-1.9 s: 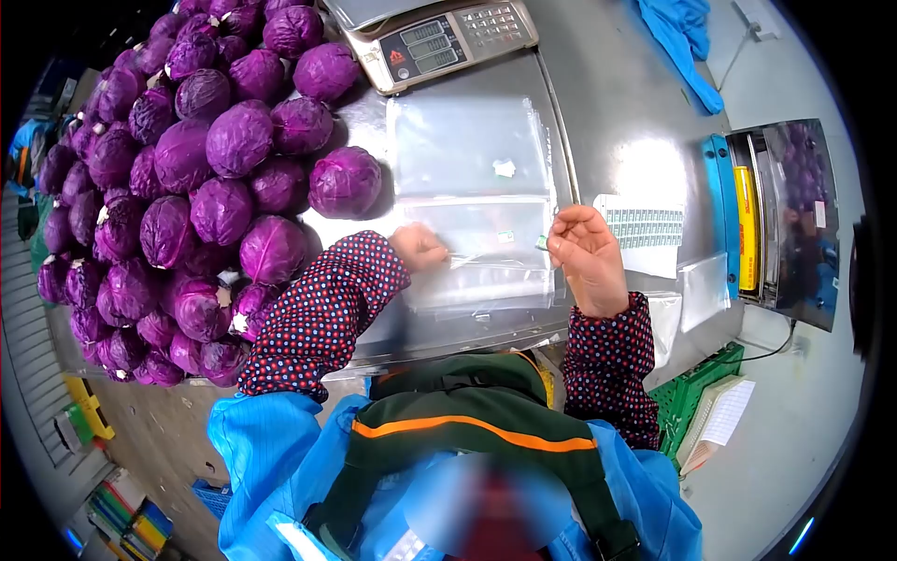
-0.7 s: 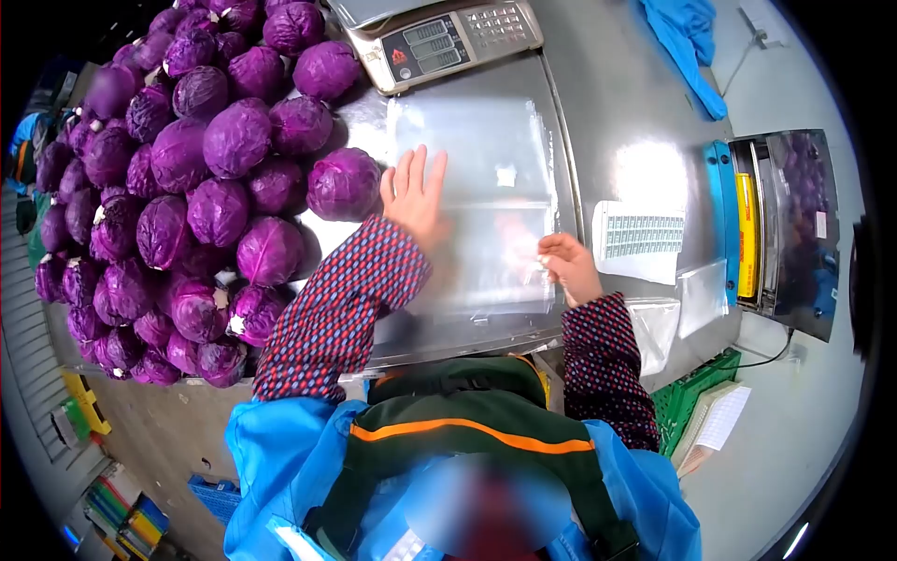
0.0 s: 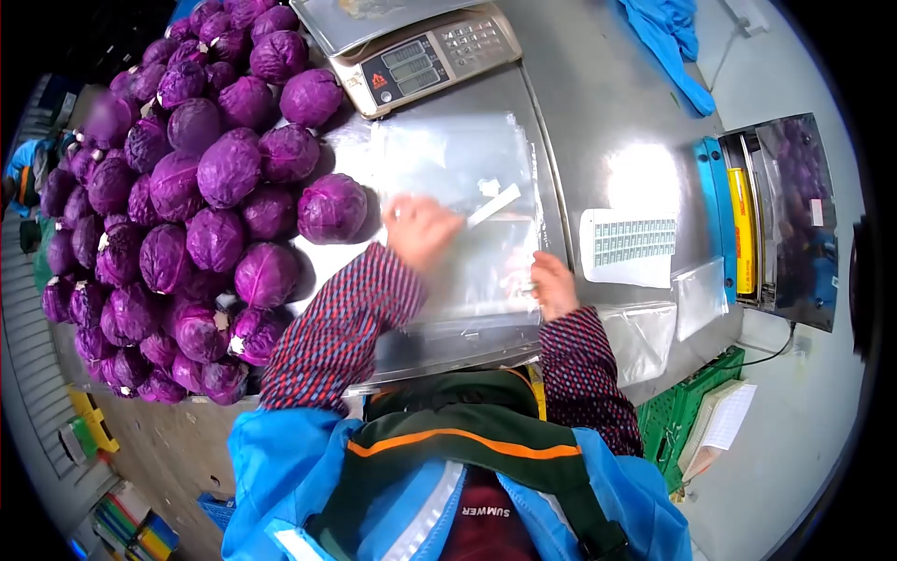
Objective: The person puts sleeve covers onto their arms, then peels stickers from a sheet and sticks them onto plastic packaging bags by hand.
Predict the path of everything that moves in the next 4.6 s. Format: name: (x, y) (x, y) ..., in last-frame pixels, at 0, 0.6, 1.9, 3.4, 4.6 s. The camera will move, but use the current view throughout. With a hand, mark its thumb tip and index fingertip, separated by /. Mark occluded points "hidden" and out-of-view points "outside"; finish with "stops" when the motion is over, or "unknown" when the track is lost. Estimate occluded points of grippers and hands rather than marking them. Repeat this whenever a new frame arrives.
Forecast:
white sheet of green stickers: (629, 247) (629, 247) (621, 248) (599, 381) (628, 342)
strip of green stickers: (534, 285) (496, 252) hidden hidden hidden
left hand: (444, 234)/(457, 226) (419, 298)/(422, 276) (592, 244)/(602, 208) (582, 373)/(627, 335) (653, 307)/(656, 295)
right hand: (535, 270)/(537, 253) (515, 241)/(516, 225) (663, 238)/(667, 238) (649, 358)/(649, 337) (665, 304)/(668, 295)

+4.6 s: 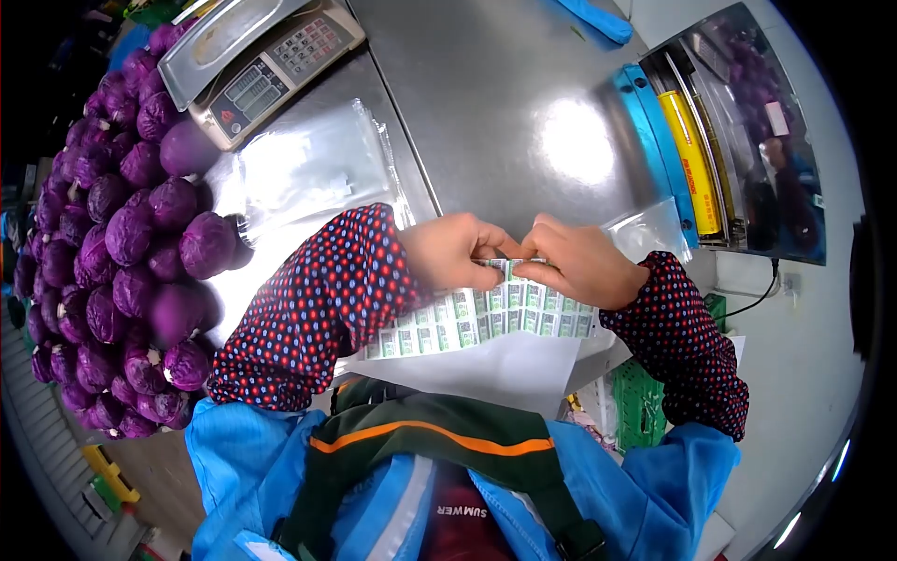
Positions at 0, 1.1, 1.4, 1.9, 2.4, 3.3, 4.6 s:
white sheet of green stickers: (476, 331) (517, 211) stops
strip of green stickers: hidden (367, 253) (380, 249) (348, 245) (370, 269) (362, 244) (382, 268)
left hand: (501, 281)/(517, 263) (300, 296)/(298, 285) (265, 238)/(270, 241) (304, 291)/(299, 279) (232, 250)/(231, 230) (241, 234)/(247, 235) (245, 238)/(255, 236)
right hand: (523, 273)/(534, 260) (364, 246)/(383, 245) (382, 236)/(379, 237) (360, 240)/(357, 235) (350, 242)/(356, 239) (357, 243)/(369, 207) (360, 209)/(366, 213)

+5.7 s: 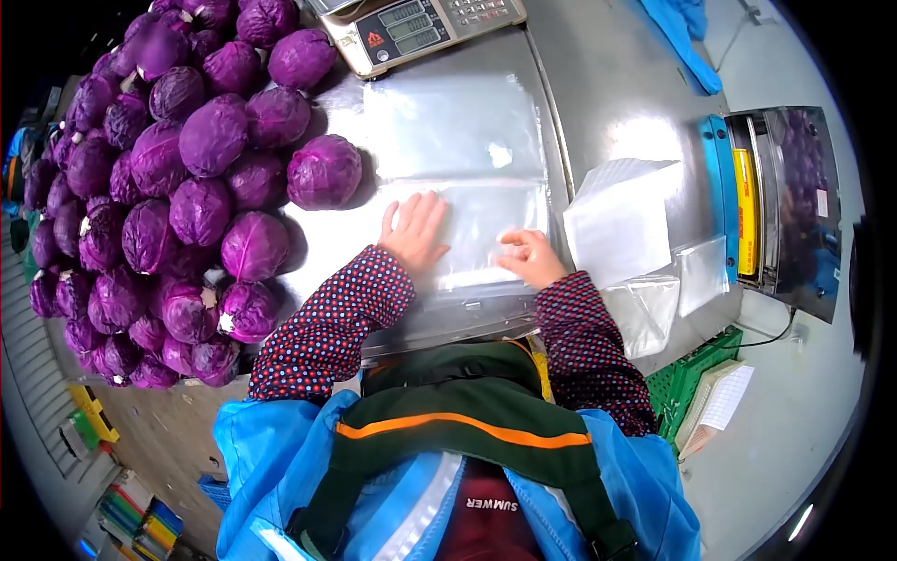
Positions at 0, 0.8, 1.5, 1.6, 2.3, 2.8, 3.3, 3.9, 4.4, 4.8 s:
stack of clear plastic bags: (702, 272) (702, 272) (702, 272) (702, 272) (700, 272) (738, 255) (638, 315) (495, 300) (467, 240) (467, 244)
strip of green stickers: (502, 252) (669, 278) hidden hidden hidden hidden hidden hidden hidden (505, 214)
left hand: (443, 248)/(438, 201) (448, 258)/(455, 231) (616, 299)/(599, 271) (626, 298)/(610, 270) (695, 264)/(690, 243) (748, 271)/(747, 272) (640, 277)/(615, 209) (452, 367)/(448, 314) (425, 275)/(417, 232) (419, 278)/(424, 250)
right hand: (506, 260)/(508, 237) (677, 272)/(687, 256) (656, 337)/(666, 329) (663, 337)/(669, 329) (696, 301)/(698, 304) (736, 312)/(758, 302) (719, 325)/(708, 327) (585, 327)/(575, 307) (573, 268)/(566, 221) (511, 212)/(506, 189)

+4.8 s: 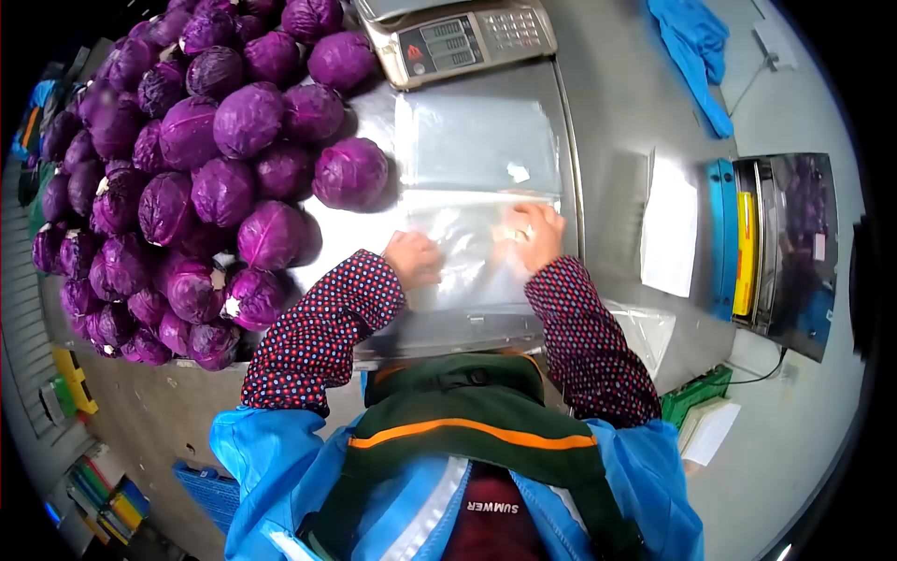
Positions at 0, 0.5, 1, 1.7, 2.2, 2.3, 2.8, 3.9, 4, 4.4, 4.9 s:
white sheet of green stickers: (670, 224) (670, 224) (670, 224) (556, 169) (542, 195) (544, 214) (542, 244) (505, 298) (504, 304) (517, 313) (552, 320)
left hand: (429, 287)/(438, 261) (450, 243)/(451, 235) (685, 532)/(685, 531) (709, 233)/(710, 166) (513, 215)/(439, 93) (515, 238)/(487, 117) (500, 265)/(501, 234) (524, 353)/(542, 307) (536, 355)/(553, 311) (556, 353)/(558, 317) (635, 354)/(622, 318)
right hand: (523, 234)/(521, 212) (567, 272)/(569, 265) (646, 268)/(658, 262) (768, 310)/(776, 293) (687, 297)/(707, 255) (686, 311)/(713, 268) (701, 331)/(716, 306) (616, 343)/(605, 290) (610, 343)/(601, 292) (627, 360)/(643, 286) (647, 345)/(661, 312)

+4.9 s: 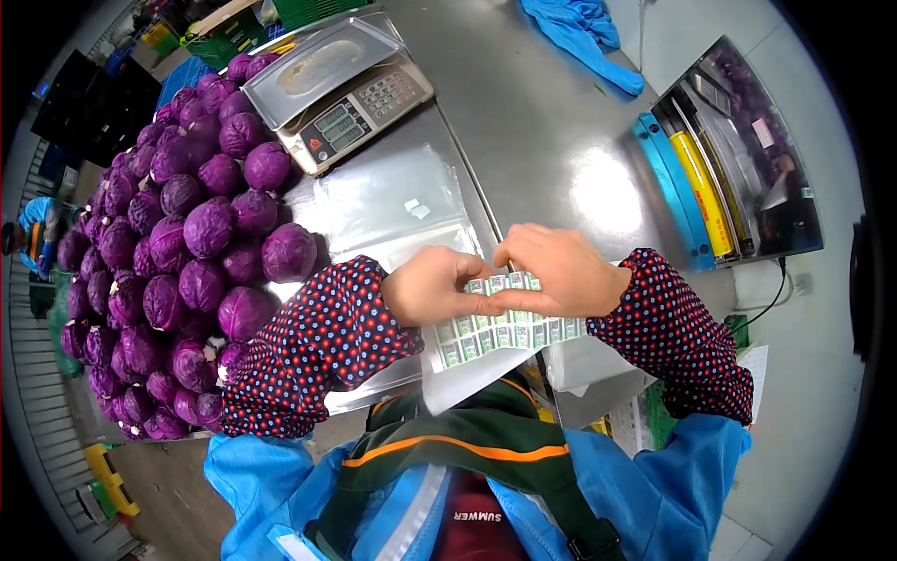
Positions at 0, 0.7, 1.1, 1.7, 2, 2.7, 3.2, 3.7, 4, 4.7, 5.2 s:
white sheet of green stickers: (493, 330) (552, 291) (557, 303) (558, 299) (556, 295) (585, 169) stops
strip of green stickers: hidden hidden hidden hidden hidden (548, 255) (456, 275) (472, 255) (434, 270) (447, 260) hidden
left hand: (498, 316)/(486, 289) (544, 250)/(536, 240) (568, 247)/(560, 236) (576, 238)/(574, 230) (571, 231)/(571, 225) (314, 266)/(277, 228) (328, 289)/(321, 281) (367, 274)/(372, 282) (376, 314)/(372, 297) (325, 274)/(326, 270) (339, 285)/(333, 269)
right hand: (501, 300)/(512, 266) (598, 249)/(580, 228) (584, 248)/(581, 215) (583, 221)/(587, 220) (582, 222)/(589, 221) (560, 244)/(556, 247) (449, 254)/(449, 265) (461, 238)/(461, 239) (434, 266)/(444, 250) (428, 243)/(430, 231) (411, 252)/(411, 234)

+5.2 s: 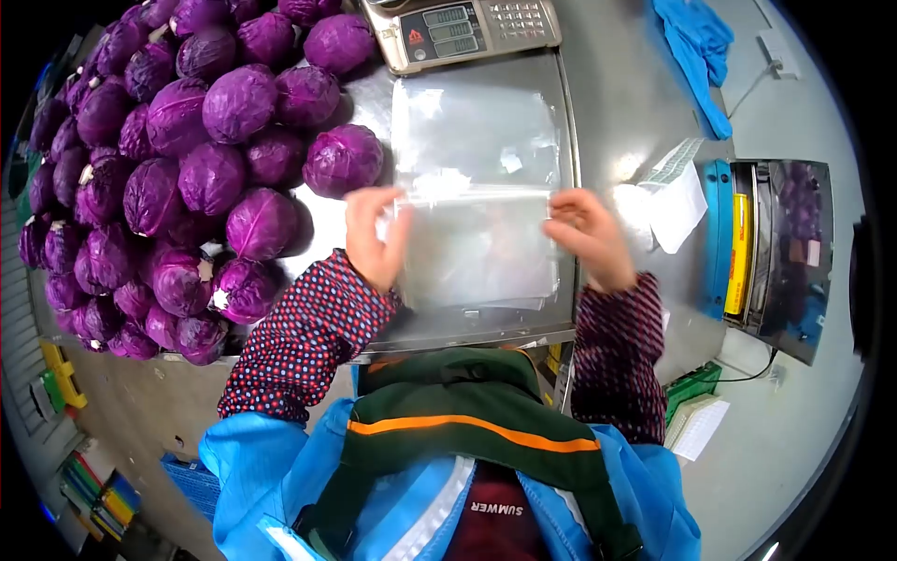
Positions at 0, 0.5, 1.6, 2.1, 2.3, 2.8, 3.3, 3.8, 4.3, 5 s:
white sheet of green stickers: (673, 198) (673, 198) (610, 307) (655, 255) (642, 218) stops
strip of green stickers: hidden hidden hidden hidden (674, 245) (574, 236) (587, 245) (554, 239) (538, 238) (516, 229)
left hand: (429, 233)/(426, 209) (376, 139)/(382, 138) (623, 271)/(622, 269) (644, 211)/(638, 205) (564, 245)/(558, 231) (432, 219)/(431, 215) (427, 227)/(425, 220) (441, 277)/(437, 267) (532, 253)/(536, 229) (469, 274)/(475, 234)
right hand: (538, 228)/(539, 205) (662, 174)/(682, 202) (662, 301)/(663, 268) (689, 230)/(688, 223) (662, 237)/(663, 234) (570, 222)/(574, 224) (571, 220)/(576, 223) (546, 223)/(551, 212) (554, 223)/(553, 211) (521, 226)/(525, 224)

